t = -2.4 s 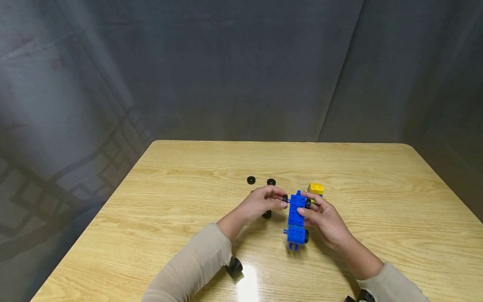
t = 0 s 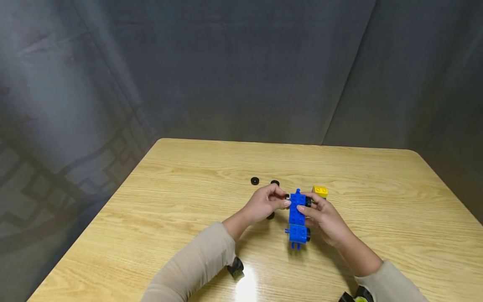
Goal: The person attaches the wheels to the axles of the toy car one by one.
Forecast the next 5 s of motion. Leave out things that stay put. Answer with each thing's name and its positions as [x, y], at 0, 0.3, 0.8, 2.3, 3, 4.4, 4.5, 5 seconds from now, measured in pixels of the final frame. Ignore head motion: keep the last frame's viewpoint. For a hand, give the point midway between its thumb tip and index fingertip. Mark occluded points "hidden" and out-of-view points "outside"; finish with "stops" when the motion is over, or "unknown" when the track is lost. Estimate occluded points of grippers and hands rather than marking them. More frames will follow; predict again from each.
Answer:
black toy wheel: [270, 215] [270, 215] [270, 215] [270, 215] [270, 213] [276, 212] [277, 211] [282, 215]
left hand: [292, 202] [292, 199] [289, 194] [277, 211] [276, 217] [281, 216] [282, 216] [288, 218]
right hand: [301, 202] [301, 201] [299, 208] [306, 212] stops

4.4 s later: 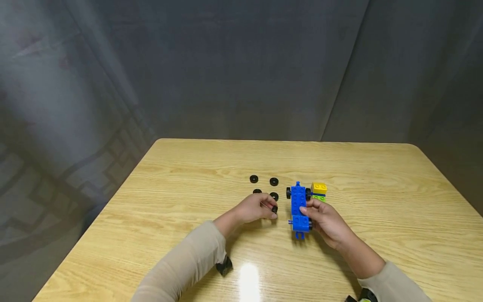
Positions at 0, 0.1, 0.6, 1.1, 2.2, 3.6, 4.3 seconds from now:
blue toy car: [300, 210] [300, 210] [301, 208] [301, 207] [301, 205] [296, 207] [294, 220]
black toy wheel: [288, 193] [289, 192] [291, 190] [291, 190] [294, 187] [285, 191] [278, 207]
black toy wheel: [275, 210] [275, 210] [281, 213] [284, 216] [285, 214] [286, 221] [287, 235]
left hand: [281, 213] [281, 214] [287, 216] [290, 219] [290, 217] [291, 206] [293, 197]
right hand: [305, 211] [305, 210] [307, 208] [306, 208] [305, 203] [300, 206] [297, 217]

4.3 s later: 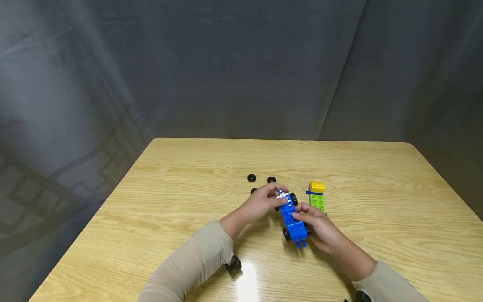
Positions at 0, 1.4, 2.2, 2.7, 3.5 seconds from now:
blue toy car: [292, 219] [289, 210] [303, 207] [309, 206] [325, 208]
black toy wheel: [277, 206] [273, 204] [288, 217] [298, 219] [324, 224]
black toy wheel: [286, 234] [290, 225] [316, 216] [324, 211] [336, 209]
left hand: [291, 197] [282, 193] [292, 203] [300, 206] [320, 213]
right hand: [295, 216] [300, 217] [325, 200] [326, 195] [338, 197]

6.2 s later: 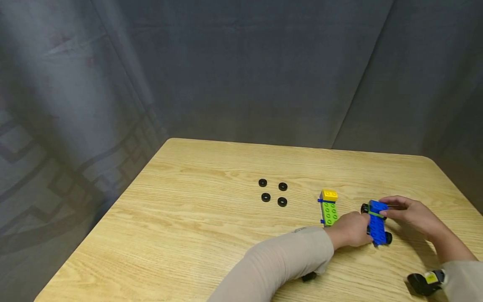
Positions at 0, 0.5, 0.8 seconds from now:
left hand: [378, 236] [376, 232] [366, 225]
right hand: [385, 208] [394, 202] [396, 199]

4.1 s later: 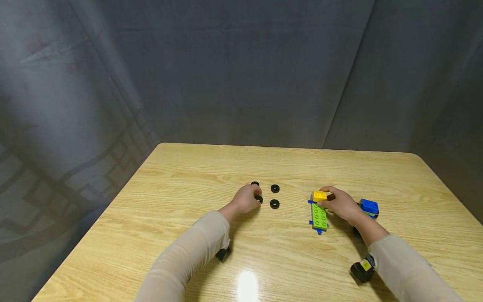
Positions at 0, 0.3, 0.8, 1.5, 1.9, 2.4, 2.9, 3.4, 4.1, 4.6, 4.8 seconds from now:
green and yellow toy car: [319, 211] [317, 211] [315, 211] [313, 213] [310, 214] [306, 218] [302, 222] [300, 222] [299, 224] [296, 222] [295, 221]
black toy wheel: [258, 199] [259, 199] [258, 199] [265, 198] [272, 198] [279, 201] [283, 203] stops
left hand: [263, 201] [262, 202] [263, 202] [271, 200] [278, 200] [284, 204] [287, 205] stops
right hand: [323, 199] [322, 197] [321, 197] [321, 201] [319, 203] [313, 206] [308, 209] [305, 209] stops

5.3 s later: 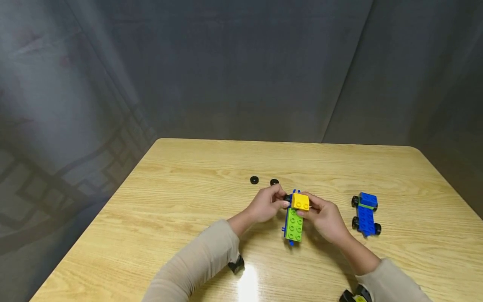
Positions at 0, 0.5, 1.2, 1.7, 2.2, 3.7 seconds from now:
green and yellow toy car: [295, 217] [296, 214] [295, 210] [295, 207] [297, 208] [303, 204]
black toy wheel: [287, 198] [288, 195] [286, 191] [286, 190] [288, 192] [296, 187]
left hand: [291, 202] [291, 199] [290, 194] [290, 192] [282, 187] [255, 180]
right hand: [303, 203] [301, 199] [301, 201] [302, 201] [304, 201] [312, 197]

